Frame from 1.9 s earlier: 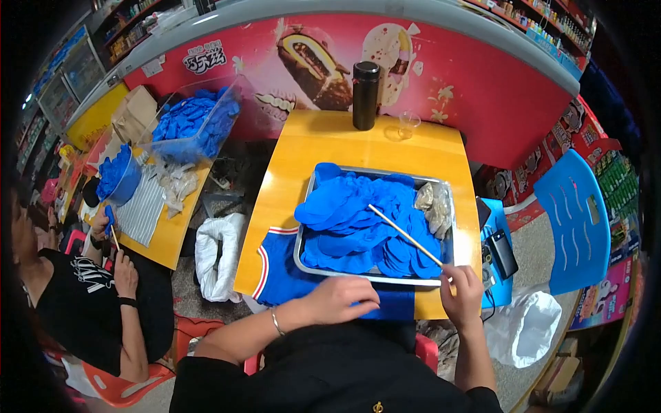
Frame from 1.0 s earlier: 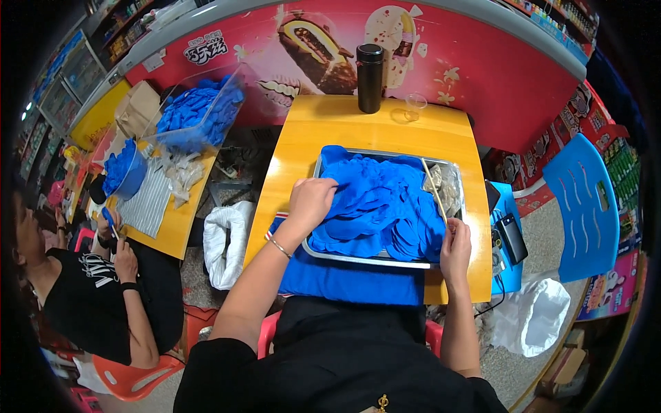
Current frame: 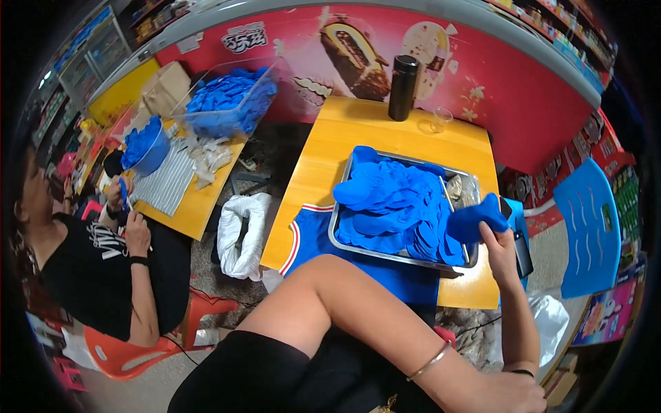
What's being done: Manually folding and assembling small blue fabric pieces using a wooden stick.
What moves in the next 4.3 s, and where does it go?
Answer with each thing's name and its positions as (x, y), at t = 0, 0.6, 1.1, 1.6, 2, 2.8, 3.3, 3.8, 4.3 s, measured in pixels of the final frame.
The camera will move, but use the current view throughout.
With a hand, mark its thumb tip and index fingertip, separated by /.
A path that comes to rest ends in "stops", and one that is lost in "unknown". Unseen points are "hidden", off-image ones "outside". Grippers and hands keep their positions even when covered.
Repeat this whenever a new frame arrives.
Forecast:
small blue fabric piece: (477, 220) (472, 227) (394, 281) (387, 262) (403, 268) (405, 271) (390, 254) (400, 256) (389, 265)
left hand: outside outside (392, 284)/(396, 271) (382, 266)/(379, 252) (393, 275)/(390, 261) (398, 278)/(391, 270) (391, 270)/(383, 265) (388, 272)/(385, 262) (394, 274)/(390, 265)
right hand: (483, 221)/(480, 223) (480, 231)/(479, 235) (401, 288)/(409, 285) (392, 278)/(391, 279) (397, 276)/(402, 279) (396, 278)/(404, 274) stops

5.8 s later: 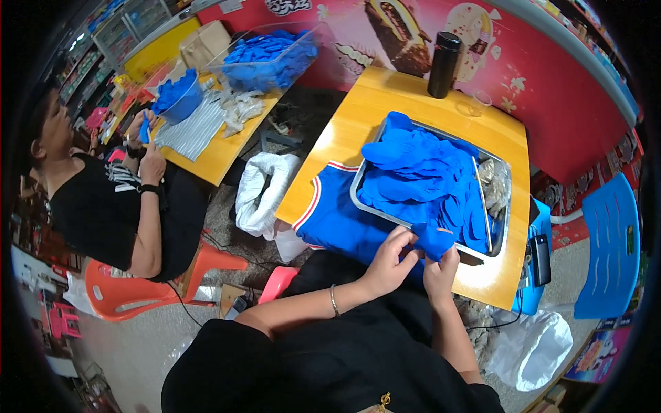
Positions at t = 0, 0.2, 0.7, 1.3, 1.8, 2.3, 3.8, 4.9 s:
small blue fabric piece: (433, 241) (429, 238) (414, 235) (422, 237) (413, 241) (419, 242) (431, 234) (420, 241)
left hand: (420, 250)/(420, 241) (419, 247)/(420, 244) (414, 236)/(410, 232) (414, 234)/(414, 227) (410, 237)/(414, 235) (407, 247)/(416, 249) (422, 239)/(431, 234) (414, 245)/(425, 232)
right hand: (429, 244)/(434, 232) (428, 245)/(430, 232) (423, 237)/(419, 238) (425, 246)/(427, 239) (421, 239)/(425, 234) (417, 244)/(414, 239) (434, 237)/(435, 228) (427, 239)/(424, 234)

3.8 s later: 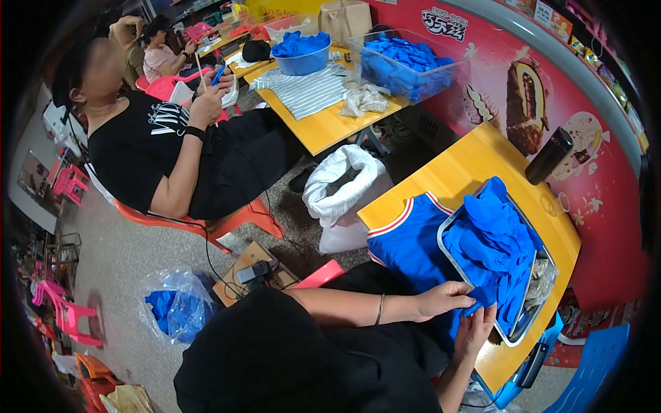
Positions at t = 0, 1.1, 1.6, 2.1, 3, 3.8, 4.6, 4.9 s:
small blue fabric piece: (482, 298) (471, 299) (465, 294) (463, 291) (463, 291) (467, 296) (467, 290) (464, 290)
left hand: (475, 299)/(483, 298) (466, 301)/(479, 294) (467, 290)/(471, 288) (464, 291)/(468, 277) (462, 286)/(467, 282) (464, 292)/(463, 296) (466, 293)/(469, 284) (460, 290)/(468, 283)
right hand: (482, 301)/(486, 295) (475, 300)/(475, 294) (469, 301)/(474, 304) (469, 299)/(475, 296) (466, 298)/(472, 296) (479, 297)/(487, 295) (475, 298)/(479, 300) (469, 301)/(474, 302)

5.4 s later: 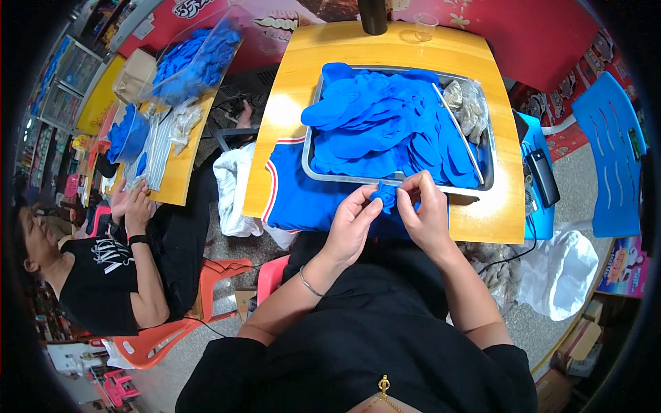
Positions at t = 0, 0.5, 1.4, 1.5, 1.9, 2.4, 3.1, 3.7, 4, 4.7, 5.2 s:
left hand: (384, 196)/(388, 194) (380, 198)/(375, 191) (376, 196)/(371, 191) (377, 197)/(371, 192) (381, 196)/(377, 186) (380, 196)/(378, 190) (382, 198)/(386, 192) (372, 194)/(376, 188) (373, 192)/(375, 186) (364, 191)/(372, 187) (378, 198)/(376, 194)
right hand: (402, 188)/(411, 189) (392, 200)/(400, 195) (386, 203)/(397, 201) (388, 201)/(399, 199) (397, 193)/(408, 192) (389, 199)/(399, 195) (393, 195)/(403, 192) (390, 198)/(396, 197) (393, 194)/(399, 195) (388, 202)/(394, 203) (396, 194)/(393, 184)

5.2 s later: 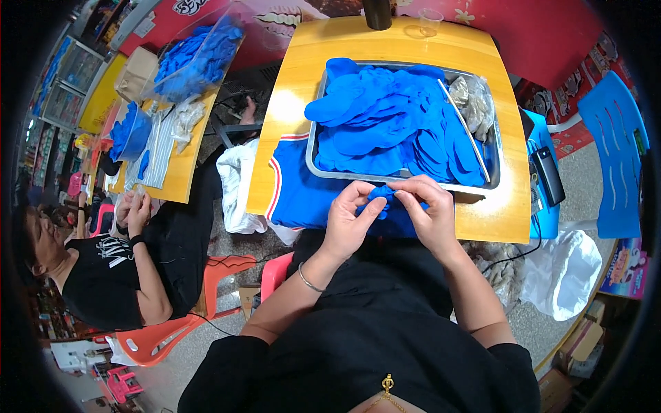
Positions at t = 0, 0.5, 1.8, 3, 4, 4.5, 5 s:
wooden stick: (466, 130) (466, 130) (466, 130) (461, 123) (386, 178) (383, 181) (381, 207)
small blue fabric piece: (381, 197) (396, 214) (389, 185) (351, 180) (353, 147) (342, 156) (343, 177)
left hand: (383, 196)/(381, 191) (390, 216)/(398, 222) (360, 181)/(364, 169) (335, 182)/(345, 163) (360, 152)/(365, 136) (323, 149)/(348, 126) (313, 157)/(357, 138)
right hand: (401, 192)/(398, 182) (410, 183)/(401, 177) (402, 197)/(406, 190) (475, 131)/(475, 122) (411, 193)/(400, 173) (408, 193)/(398, 176) (391, 211)/(381, 204)

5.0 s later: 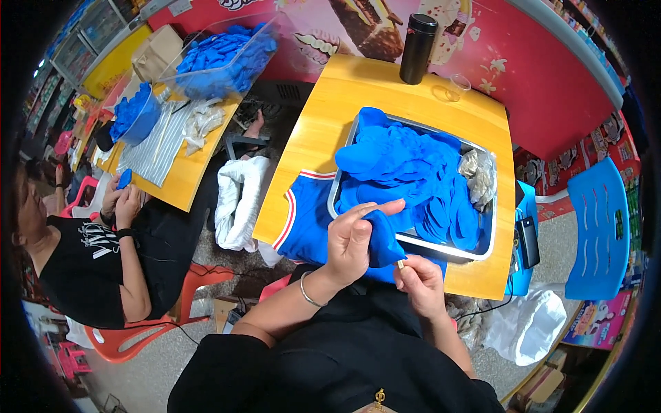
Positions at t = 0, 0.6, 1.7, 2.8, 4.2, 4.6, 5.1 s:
wooden stick: (400, 263) (407, 262) (400, 270) (408, 254) (402, 256) (406, 249) (403, 253)
left hand: (366, 220)/(396, 204) (395, 233)/(403, 212) (407, 239)/(411, 215) (398, 209)/(404, 208) (385, 221)/(373, 173) (390, 236)/(366, 185) (380, 220)/(389, 213)
right hand: (404, 266)/(396, 258) (408, 263)/(403, 251) (402, 270)/(397, 260) (430, 258)/(421, 246) (407, 263)/(402, 251) (412, 259)/(404, 247) (411, 261)/(407, 246)

